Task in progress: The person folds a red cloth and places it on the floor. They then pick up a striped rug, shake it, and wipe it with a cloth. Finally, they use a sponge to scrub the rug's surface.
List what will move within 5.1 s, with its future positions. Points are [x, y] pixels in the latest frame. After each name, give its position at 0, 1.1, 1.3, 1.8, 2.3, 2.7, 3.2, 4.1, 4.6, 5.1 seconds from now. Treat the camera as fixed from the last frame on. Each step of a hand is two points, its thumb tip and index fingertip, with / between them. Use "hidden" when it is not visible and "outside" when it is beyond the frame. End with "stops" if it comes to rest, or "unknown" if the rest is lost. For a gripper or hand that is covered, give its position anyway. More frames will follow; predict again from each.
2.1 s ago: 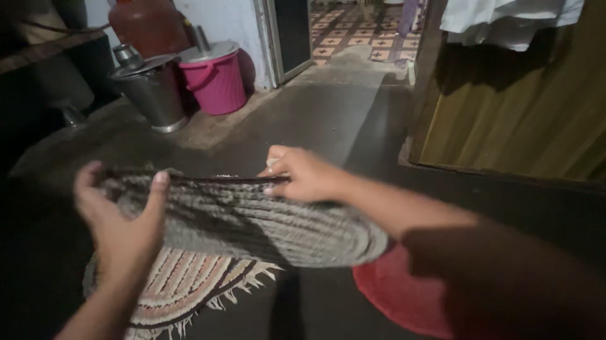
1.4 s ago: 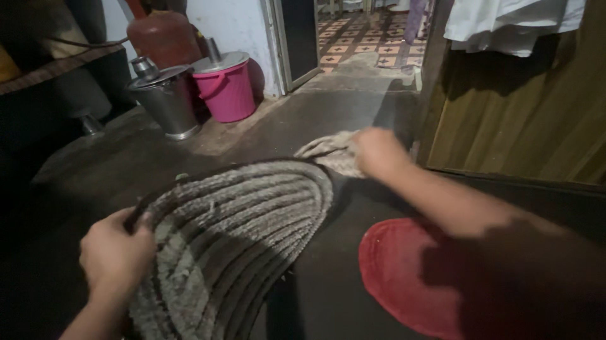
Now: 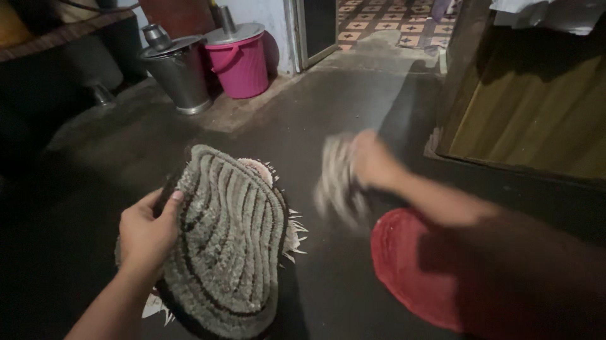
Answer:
white oval rug with dark stripes: [225, 241] [211, 247] [210, 245] [217, 231] [216, 225] [215, 226] [238, 232] [217, 252] [225, 254] [220, 256]
beige patterned cloth: [339, 181] [298, 155] [302, 261] [337, 140] [331, 180] [207, 205] [188, 237] [263, 138] [224, 157] [254, 213]
left hand: [180, 194]/[175, 192] [179, 210]/[174, 202] [175, 216]/[172, 205] [182, 224]/[168, 215] [164, 246]/[165, 215] [167, 247]/[175, 222] [168, 247]/[179, 217] [191, 238]/[207, 204] [195, 236]/[206, 207] [200, 236]/[211, 198]
right hand: [359, 159]/[362, 154] [302, 204]/[296, 195] [317, 227]/[301, 211] [308, 183]/[302, 170] [292, 188]/[292, 180] [262, 205]/[261, 203] [252, 200]/[250, 194] [279, 206]/[259, 196] [282, 201]/[270, 193] [290, 203]/[281, 199]

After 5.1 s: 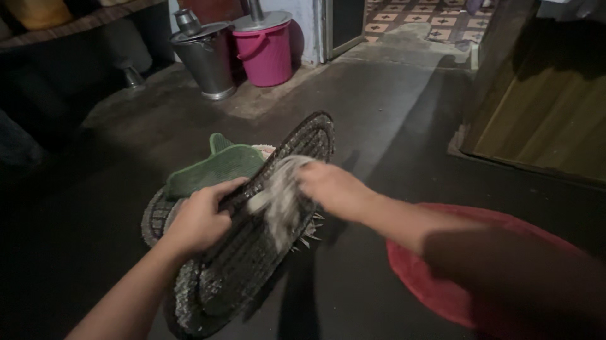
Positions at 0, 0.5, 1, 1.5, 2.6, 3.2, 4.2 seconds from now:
white oval rug with dark stripes: [251, 236] [254, 231] [257, 228] [270, 206] [387, 176] [383, 238] [412, 254]
beige patterned cloth: [284, 196] [294, 181] [322, 135] [358, 118] [353, 115] [435, 130] [438, 241]
left hand: [234, 215]/[245, 179] [228, 214]/[248, 179] [231, 210]/[248, 176] [221, 206]/[237, 174] [261, 169]/[238, 160] [296, 186]/[287, 181] [431, 263]/[413, 240]
right hand: [321, 190]/[312, 185] [321, 178]/[314, 167] [338, 165]/[334, 140] [354, 143]/[362, 123] [418, 94]/[416, 70] [458, 123]/[448, 108] [463, 232]/[461, 227]

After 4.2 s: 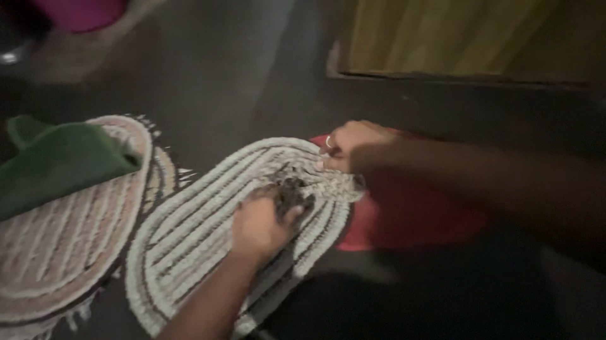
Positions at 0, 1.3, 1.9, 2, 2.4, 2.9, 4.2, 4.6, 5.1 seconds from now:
white oval rug with dark stripes: [232, 231] [251, 246] stops
beige patterned cloth: [303, 181] [335, 181] [282, 195] stops
yellow scrub brush: hidden hidden outside outside outside outside [240, 229] [185, 210] [217, 266]
left hand: [296, 211]/[279, 188] [401, 199]/[392, 188] [591, 238]/[536, 238] outside/[551, 268] outside outside [211, 187]/[229, 237] [161, 277]/[145, 253] [245, 304]/[188, 266]
right hand: [324, 166]/[327, 158] [444, 173]/[443, 186] outside/[585, 229] outside outside outside [263, 249]/[229, 201] [207, 233]/[168, 184] [234, 282]/[195, 267]

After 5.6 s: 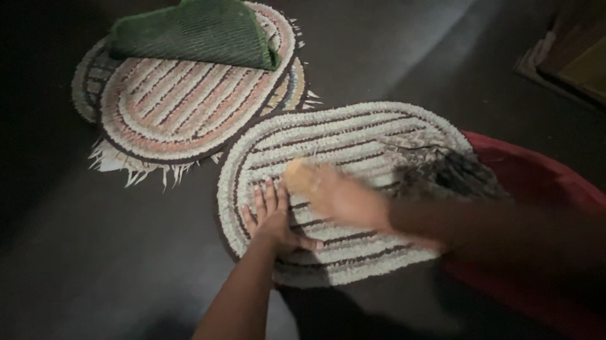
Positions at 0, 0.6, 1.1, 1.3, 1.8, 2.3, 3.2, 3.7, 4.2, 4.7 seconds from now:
beige patterned cloth: [440, 172] [440, 172] [440, 172] [470, 192] outside [574, 272] stops
yellow scrub brush: [303, 179] [312, 194] [357, 186] [357, 186] [357, 186] [337, 176] [312, 142] [307, 122] [298, 162] [277, 198]
left hand: [318, 254]/[282, 180] [319, 248]/[275, 176] [347, 232]/[331, 163] [341, 216]/[343, 165] [341, 220]/[342, 165] [306, 218]/[282, 179] [273, 211]/[245, 183] [272, 207]/[242, 183] [268, 204]/[244, 182] [274, 216]/[250, 192]
right hand: [328, 200]/[304, 177] [326, 214]/[310, 173] [365, 184]/[361, 145] [442, 192]/[427, 159] outside [334, 212]/[322, 174] [312, 155]/[298, 147] [304, 144]/[275, 123] [302, 187]/[296, 151] [282, 219]/[277, 187]

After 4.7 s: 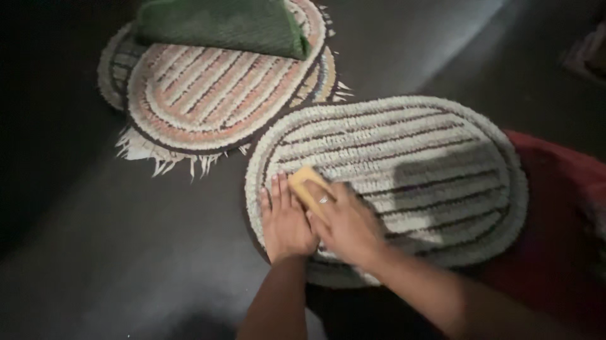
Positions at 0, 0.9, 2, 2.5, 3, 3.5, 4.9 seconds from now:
yellow scrub brush: [312, 192] [407, 185] [394, 192] [345, 210] [347, 212] [436, 185] [421, 197]
left hand: [310, 210]/[287, 183] [323, 222]/[308, 187] [320, 222]/[307, 186] [320, 221]/[306, 185] [322, 221]/[308, 184] [320, 222]/[308, 185] [347, 220]/[341, 185]
right hand: [320, 213]/[318, 180] [395, 204]/[408, 183] [385, 205]/[395, 182] [345, 236]/[349, 207] [342, 239]/[337, 212] [420, 205]/[430, 201] [420, 210]/[424, 195]

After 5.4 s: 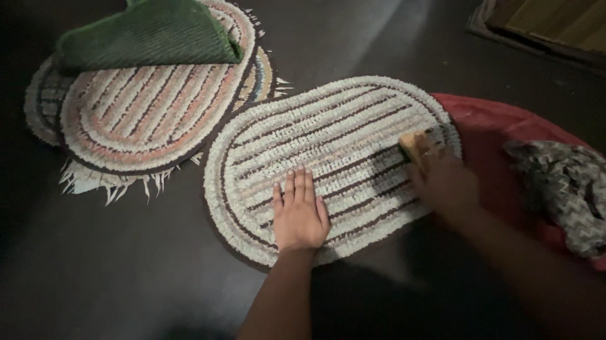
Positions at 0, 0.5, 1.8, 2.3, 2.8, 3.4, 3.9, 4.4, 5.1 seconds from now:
yellow scrub brush: [419, 151] [384, 162] [359, 175] [375, 155] [386, 156] [351, 171] [328, 176] [406, 136] [402, 146]
right hand: [408, 169]/[413, 151] [382, 178]/[392, 153] [353, 197]/[363, 174] [371, 169]/[376, 151] [376, 172]/[381, 159] [348, 186]/[354, 173] [329, 189]/[324, 161] [396, 160]/[406, 128] [390, 163]/[400, 139]

